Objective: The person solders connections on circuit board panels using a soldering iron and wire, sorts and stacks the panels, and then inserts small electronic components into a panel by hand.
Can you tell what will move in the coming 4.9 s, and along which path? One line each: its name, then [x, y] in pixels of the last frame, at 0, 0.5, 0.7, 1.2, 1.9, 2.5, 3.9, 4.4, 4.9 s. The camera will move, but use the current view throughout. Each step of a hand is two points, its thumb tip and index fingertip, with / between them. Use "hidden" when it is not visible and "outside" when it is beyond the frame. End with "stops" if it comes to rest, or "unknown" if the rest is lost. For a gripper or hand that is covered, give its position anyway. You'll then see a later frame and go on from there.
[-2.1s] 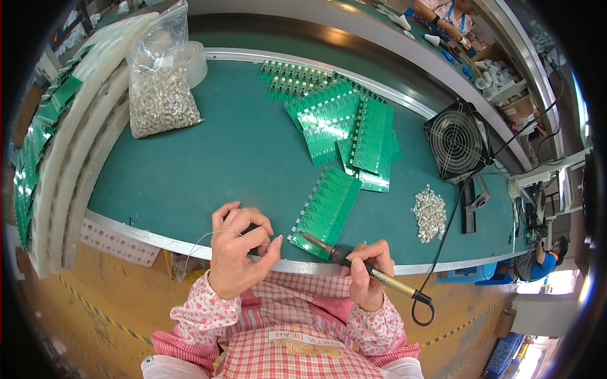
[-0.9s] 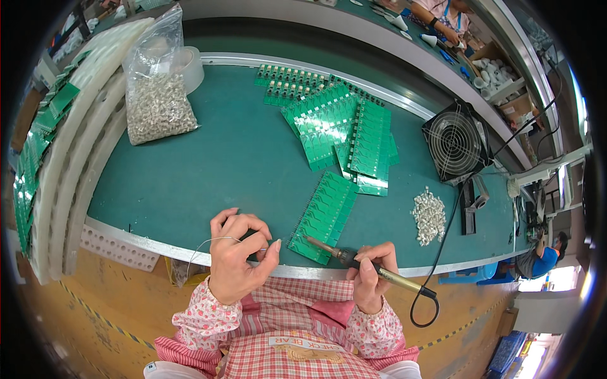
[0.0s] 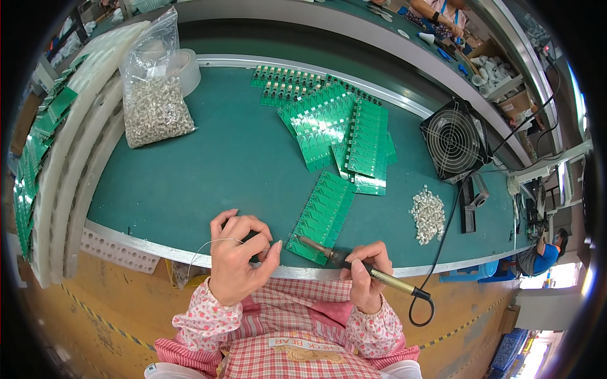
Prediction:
soldering iron: [363, 267] [364, 268] [368, 268] [364, 274] [357, 277] [358, 277] [359, 276] [359, 277] [389, 235]
solder wire: [224, 239] [224, 240] [221, 238] [219, 236] [224, 237] [224, 237] [226, 237] [225, 238] [241, 247]
right hand: [355, 260]/[354, 258] [353, 261]/[354, 258] [366, 261]/[362, 258] [353, 268]/[355, 265] [347, 273]/[350, 272] [346, 271]/[349, 270] [347, 269]/[350, 268] [346, 270]/[350, 268] [373, 227]/[385, 213]

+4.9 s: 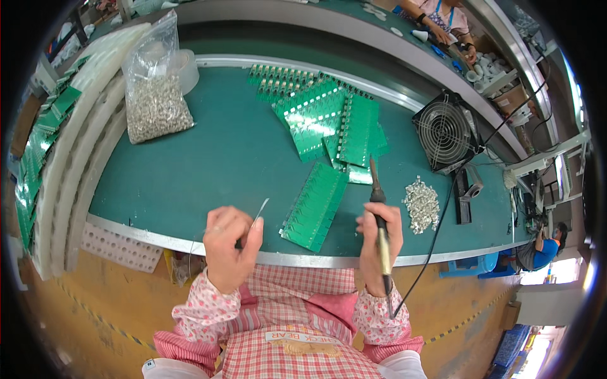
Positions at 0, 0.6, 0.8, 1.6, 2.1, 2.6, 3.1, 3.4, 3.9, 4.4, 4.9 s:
soldering iron: [380, 224] [362, 206] [362, 212] [375, 217] [379, 215] [378, 218] [442, 231] [531, 253] [483, 225] [476, 208] [476, 206]
solder wire: [237, 237] [223, 244] [218, 229] [216, 232] [221, 231] [244, 221] [272, 186] [289, 175] [267, 202] [266, 204] [257, 201]
green circuit board panel: [315, 207] [302, 204] [299, 201] [308, 204] [309, 204] [311, 203] [334, 181] [353, 147] [354, 153] stops
left hand: [259, 230]/[248, 239] [272, 241]/[255, 240] [266, 226]/[252, 228] [270, 229]/[257, 230] [272, 231]/[258, 232] [262, 226]/[256, 228] [286, 194]/[284, 198] [314, 164]/[316, 169] [276, 205]/[280, 217] [276, 207]/[277, 224] [271, 200]/[271, 226]
right hand: [365, 217]/[376, 203] [335, 213]/[360, 183] [335, 216]/[360, 188] [342, 222]/[373, 197] [343, 223]/[374, 198] [343, 223]/[374, 200] [412, 240]/[438, 216] [523, 256]/[527, 241] [484, 223]/[479, 215] [476, 199]/[470, 202] [479, 199]/[475, 197]

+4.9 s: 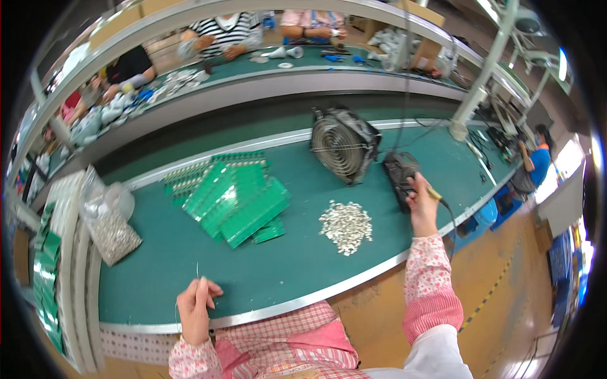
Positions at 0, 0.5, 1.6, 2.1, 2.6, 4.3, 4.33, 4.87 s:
solder wire: [194, 282] [175, 236] [142, 243] [138, 322] [159, 320] [130, 334] stops
green circuit board panel: [255, 212] [255, 212] [242, 212] [182, 279] [189, 259] [158, 291] stops
green circuit board panel: [249, 183] [249, 183] [227, 210] [171, 256] [176, 257] [145, 283] stops
left hand: [203, 279]/[215, 297] [205, 222]/[199, 222] [159, 222]/[163, 225] [156, 302]/[146, 300] [190, 302]/[162, 296] [152, 310]/[127, 307] stops
right hand: [421, 176]/[418, 176] [302, 207]/[308, 198] [242, 176]/[243, 182] [200, 254]/[203, 254] [187, 228]/[189, 219] [164, 274]/[164, 261] stops

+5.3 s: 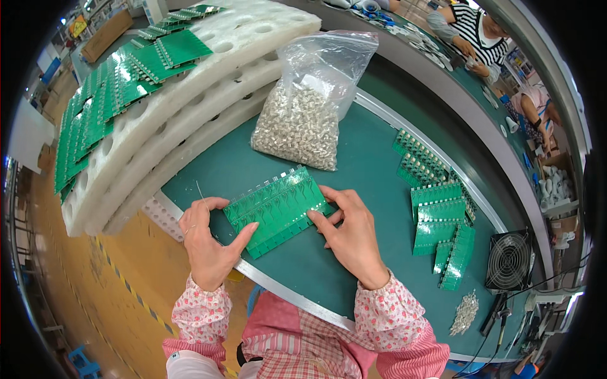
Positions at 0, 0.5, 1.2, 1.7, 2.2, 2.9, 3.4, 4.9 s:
solder wire: [191, 227] [191, 241] [307, 281] [302, 288] [238, 271] [322, 301] [320, 298] [311, 271]
green circuit board panel: [458, 257] [458, 257] [454, 259] [436, 255] [300, 232] [296, 227] stops
green circuit board panel: [442, 257] [442, 257] [442, 257] [442, 257] [442, 257] [435, 250] [427, 246] [394, 264]
green circuit board panel: [435, 234] [435, 234] [435, 234] [435, 234] [435, 234] [435, 234] [446, 229] [410, 249]
left hand: [249, 228]/[224, 206] [241, 226]/[222, 217] [348, 283]/[342, 287] [348, 288]/[344, 291] [283, 256]/[271, 250] [364, 301]/[358, 303] [362, 297]/[356, 299] [356, 277]/[348, 260]
right hand: [314, 215]/[321, 192] [411, 215]/[427, 193] [452, 256]/[477, 238] [470, 238]/[469, 226] [353, 234]/[367, 209] [452, 253]/[464, 244] [447, 244]/[456, 236] [421, 248]/[426, 241]

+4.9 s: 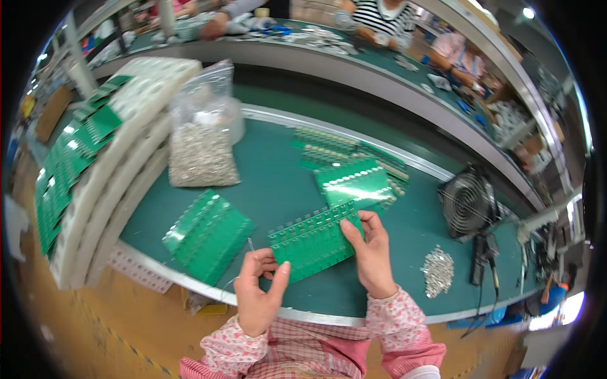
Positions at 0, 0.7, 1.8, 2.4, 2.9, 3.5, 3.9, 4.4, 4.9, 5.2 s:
solder wire: [242, 273] [189, 301] [264, 295] [283, 201] [289, 195] [298, 193] [294, 185] [296, 183] [294, 186] [285, 196]
green circuit board panel: [318, 246] [236, 250] [239, 246] stops
green circuit board panel: [312, 226] [218, 235] hidden hidden hidden hidden hidden hidden hidden hidden
green circuit board panel: [354, 185] [354, 185] [351, 184] [347, 190] [357, 191] [359, 197] [360, 193] [357, 198] stops
left hand: [285, 268]/[274, 255] [223, 276]/[205, 276] [305, 283]/[296, 288] [325, 198]/[306, 181] [319, 195]/[317, 185] [320, 200]/[316, 184] [317, 194]/[315, 178] stops
right hand: [343, 223]/[350, 216] [254, 225]/[260, 206] [362, 182]/[390, 169] [365, 182]/[386, 172] [376, 186]/[399, 175] [378, 191]/[394, 180] [380, 186]/[395, 178] [380, 191]/[393, 183] stops

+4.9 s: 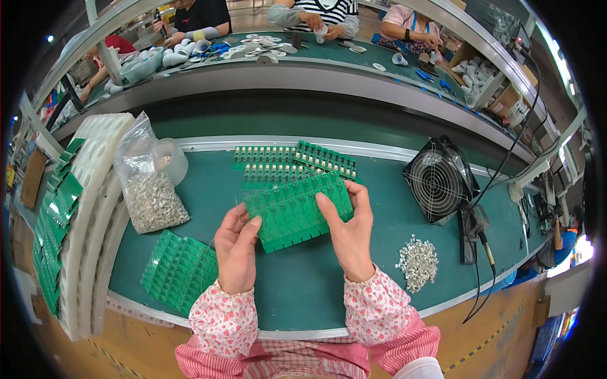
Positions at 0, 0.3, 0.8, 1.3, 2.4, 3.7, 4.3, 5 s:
solder wire: [233, 213] [227, 225] [227, 227] [224, 227] [169, 335] [190, 341] [182, 342] [185, 344]
green circuit board panel: [299, 210] [300, 211] [301, 210] [300, 209] [213, 287] [229, 289] [222, 291] [218, 288]
left hand: [255, 220]/[251, 202] [258, 220]/[253, 201] [259, 220]/[256, 201] [259, 220]/[254, 200] [199, 312]/[178, 307] [218, 317]/[191, 315] [213, 318]/[190, 316] [217, 320]/[181, 312]
right hand: [319, 198]/[336, 185] [321, 197]/[335, 185] [322, 196]/[336, 185] [321, 195]/[335, 183] [221, 268]/[228, 244] [238, 286]/[243, 244] [228, 287]/[232, 246] [225, 293]/[226, 248]

